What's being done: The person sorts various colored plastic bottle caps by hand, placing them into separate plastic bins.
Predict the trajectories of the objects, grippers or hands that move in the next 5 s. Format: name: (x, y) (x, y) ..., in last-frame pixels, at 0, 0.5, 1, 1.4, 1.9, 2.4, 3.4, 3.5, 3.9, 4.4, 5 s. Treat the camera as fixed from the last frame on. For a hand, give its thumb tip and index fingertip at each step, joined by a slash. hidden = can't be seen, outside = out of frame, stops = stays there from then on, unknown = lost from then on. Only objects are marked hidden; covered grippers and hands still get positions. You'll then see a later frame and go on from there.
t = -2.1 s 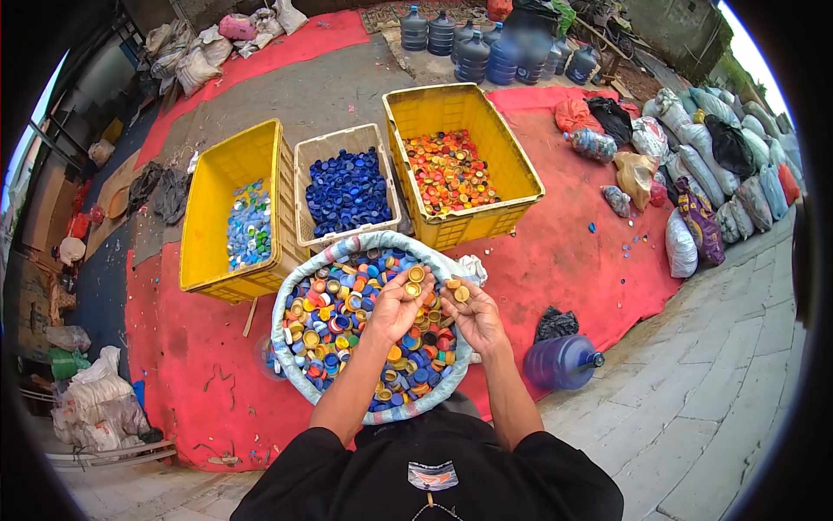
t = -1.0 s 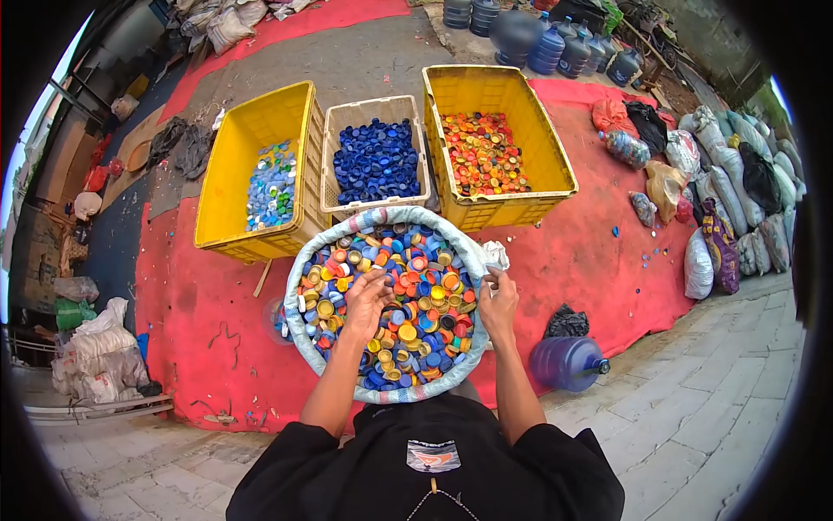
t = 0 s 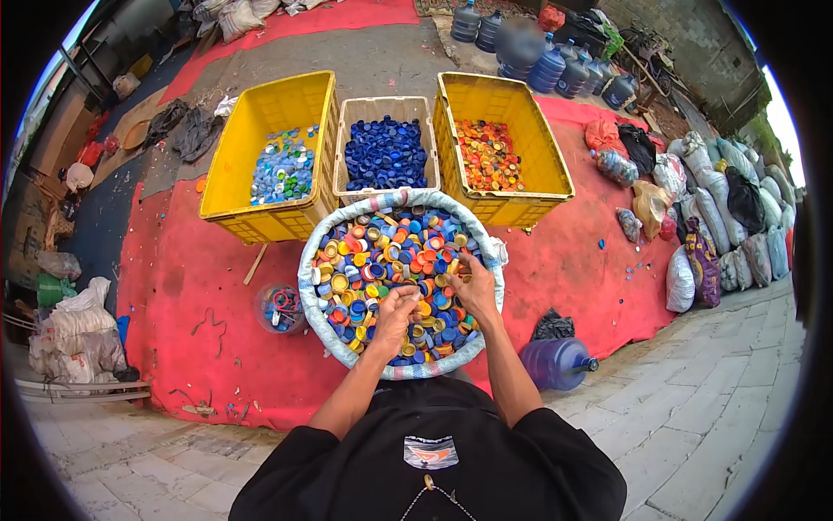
gold bottle caps: (442, 280) (428, 293) (428, 295) (391, 278) (386, 306) (423, 307) (417, 296) (417, 296) (417, 294) (418, 295) (403, 301)
left hand: (416, 295)/(416, 290) (427, 292)/(430, 289) (421, 286)/(429, 287) (383, 275)/(394, 268) (383, 282)/(390, 289) (432, 287)/(440, 288) (435, 289)/(437, 286) (437, 288)/(439, 285) (435, 287)/(432, 286) (435, 290)/(431, 287) (401, 283)/(414, 283)
right hand: (448, 276)/(459, 256) (426, 307)/(443, 279) (426, 305)/(439, 290) (438, 307)/(446, 292) (491, 291)/(487, 269) (478, 282)/(484, 263) (441, 308)/(444, 280) (441, 307)/(444, 279) (435, 309)/(439, 281) (442, 307)/(443, 278) (465, 292)/(470, 288)

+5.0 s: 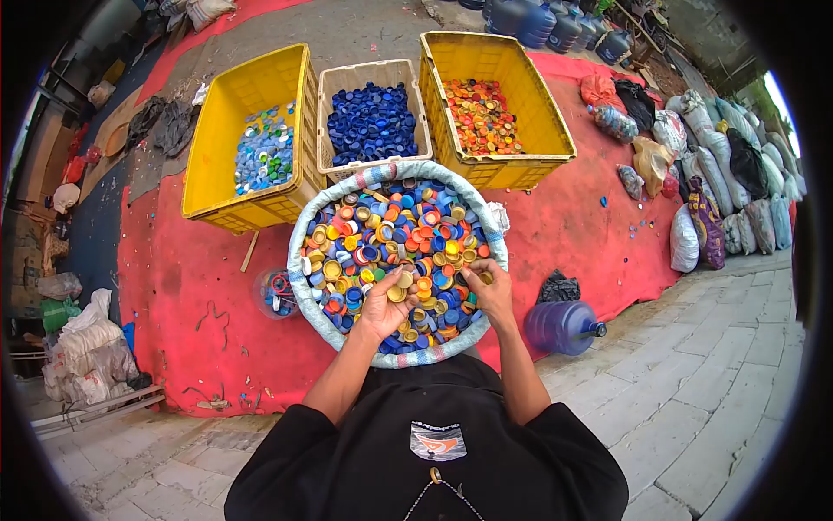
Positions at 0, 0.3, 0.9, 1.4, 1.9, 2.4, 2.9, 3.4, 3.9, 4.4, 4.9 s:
gold bottle caps: (400, 288) (396, 290) (396, 296) (400, 282) (438, 228) (492, 113) hidden hidden hidden hidden hidden
gold bottle caps: (484, 277) (443, 260) (442, 261) (478, 273) (502, 241) (518, 124) hidden hidden hidden hidden hidden
left hand: (396, 270)/(410, 268) (391, 275)/(409, 266) (394, 283)/(407, 271) (415, 279)/(415, 270) (443, 219)/(448, 209) (482, 88)/(489, 106) (412, 163)/(419, 163) (370, 292)/(370, 290) (370, 294)/(371, 292) (398, 254)/(382, 240) (407, 241)/(393, 218)
right hand: (466, 273)/(472, 268) (439, 269)/(446, 260) (438, 264)/(446, 257) (488, 262)/(476, 251) (504, 258)/(499, 222) (523, 139)/(519, 128) (513, 200)/(516, 188) (435, 251)/(454, 234) (431, 247)/(456, 232) (491, 273)/(473, 274) (492, 288)/(476, 292)

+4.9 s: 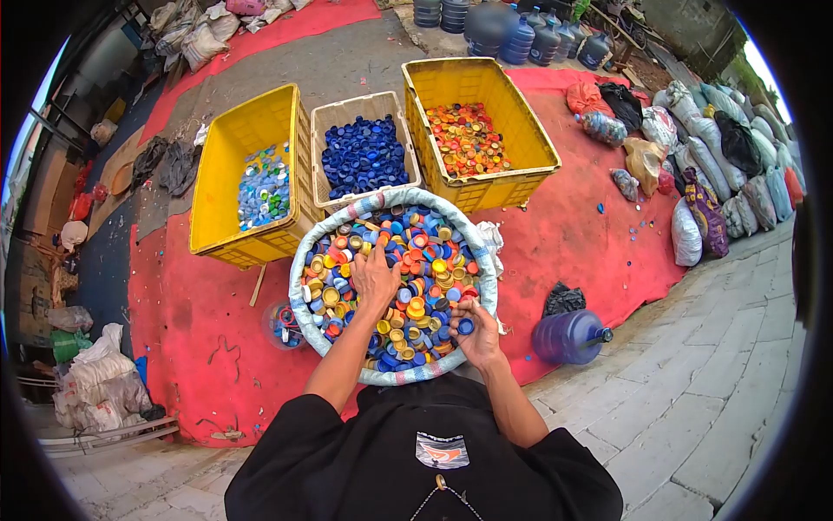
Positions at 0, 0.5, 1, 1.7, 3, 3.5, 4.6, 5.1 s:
dark blue bottle caps: (465, 326) (457, 321) hidden hidden (391, 311) (370, 203) hidden hidden
dark blue bottle caps: hidden (365, 272) (347, 340) hidden (356, 319) (339, 204) hidden hidden
left hand: (397, 264)/(382, 244) (381, 269)/(376, 260) (337, 320)/(343, 328) (363, 350)/(347, 336) (344, 307)/(360, 300) (337, 215)/(340, 198) (356, 332)/(354, 326) (369, 336)/(366, 329)
right hand: (478, 300)/(464, 305) (459, 295)/(453, 301) (398, 253)/(403, 239) (386, 254)/(387, 229) (407, 331)/(383, 294) (375, 219)/(364, 195) (401, 282)/(394, 257) (397, 283)/(383, 258)

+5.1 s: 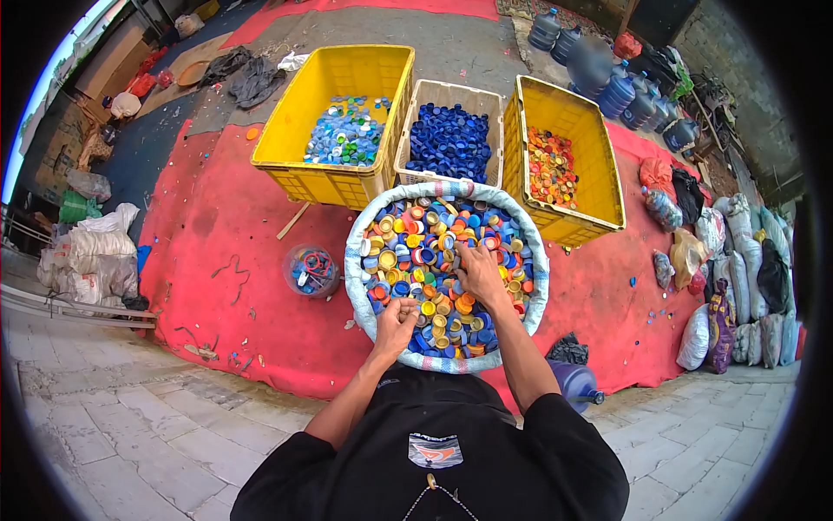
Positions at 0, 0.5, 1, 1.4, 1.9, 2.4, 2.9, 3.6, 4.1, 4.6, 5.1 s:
light blue bottle caps: hidden (499, 298) (500, 323) (496, 317) (488, 299) (481, 282) (473, 265) (482, 323) (483, 320) (485, 309) (474, 307)
pale blue and cream bottle caps: hidden hidden (465, 287) (460, 284) (410, 313) (382, 323) (392, 306) hidden hidden (437, 264) (436, 288)
left hand: (416, 312)/(415, 304) (446, 303)/(445, 280) (459, 295)/(469, 272) (455, 280)/(463, 278) (406, 302)/(415, 301) (377, 300)/(383, 307) (398, 288)/(400, 286) (433, 227)/(433, 205) (437, 224)/(438, 204) (435, 246)/(454, 248) (434, 285)/(444, 269)
right hand: (461, 272)/(459, 244) (508, 297)/(502, 277) (512, 322)/(507, 305) (479, 313)/(487, 300) (460, 276)/(467, 265) (441, 246)/(457, 235) (474, 250)/(469, 247) (490, 325)/(482, 306) (490, 321)/(482, 303) (486, 323)/(486, 290) (472, 317)/(473, 290)

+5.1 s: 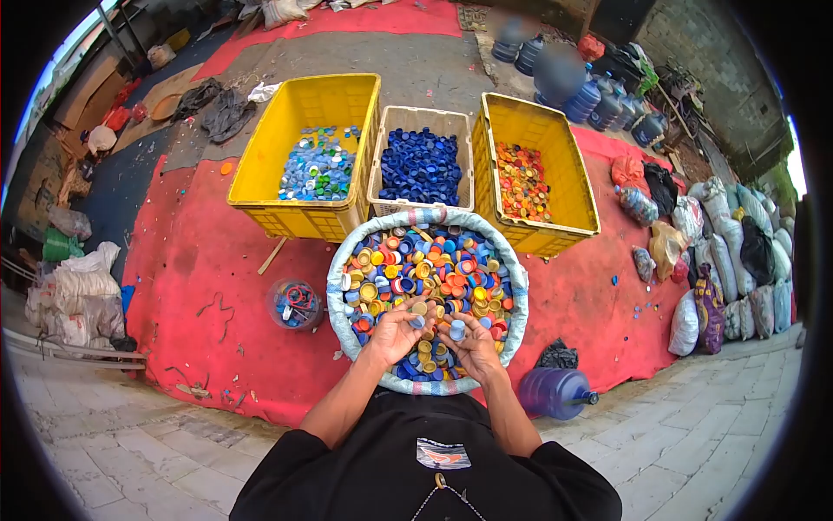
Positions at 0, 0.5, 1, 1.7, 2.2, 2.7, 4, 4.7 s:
light blue bottle caps: (457, 331) (366, 249) hidden hidden hidden hidden hidden hidden
pale blue and cream bottle caps: (418, 317) (329, 243) hidden hidden hidden hidden hidden hidden
gold bottle caps: hidden hidden hidden hidden hidden (369, 311) hidden (418, 331)
gold bottle caps: hidden hidden hidden hidden hidden (425, 333) (480, 342) (475, 345)
left hand: (415, 314)/(424, 298) (317, 231)/(331, 227) (281, 244)/(302, 240) (357, 306)/(350, 285) (367, 304)/(370, 286) (363, 308)/(365, 300) (441, 337)/(424, 320) (423, 317)/(426, 316)
right hand: (455, 341)/(454, 314) (367, 260)/(360, 240) (369, 253)/(376, 239) (430, 316)/(430, 304) (441, 327)/(441, 316) (426, 350)/(427, 325) (495, 333)/(484, 329) (462, 342)/(465, 336)

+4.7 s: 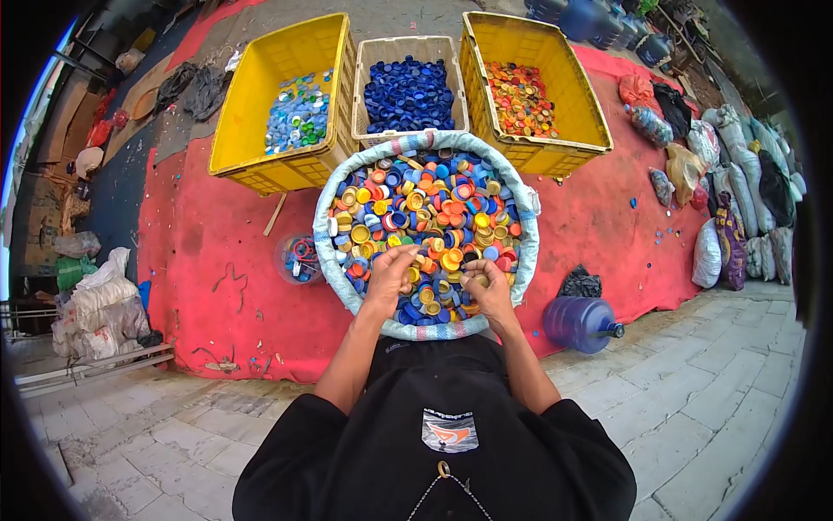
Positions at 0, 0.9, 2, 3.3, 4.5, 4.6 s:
gold bottle caps: (411, 271) (396, 277) (520, 165) hidden hidden hidden
gold bottle caps: (479, 280) hidden (558, 185) hidden hidden hidden
left hand: (415, 254)/(420, 252) (392, 262)/(406, 255) (519, 171)/(523, 152) (440, 228)/(438, 220) (477, 245)/(474, 221) (479, 244)/(478, 221)
right hand: (464, 278)/(467, 271) (451, 285)/(454, 272) (559, 198)/(556, 173) (507, 244)/(515, 226) (543, 280)/(528, 264) (542, 283)/(526, 269)

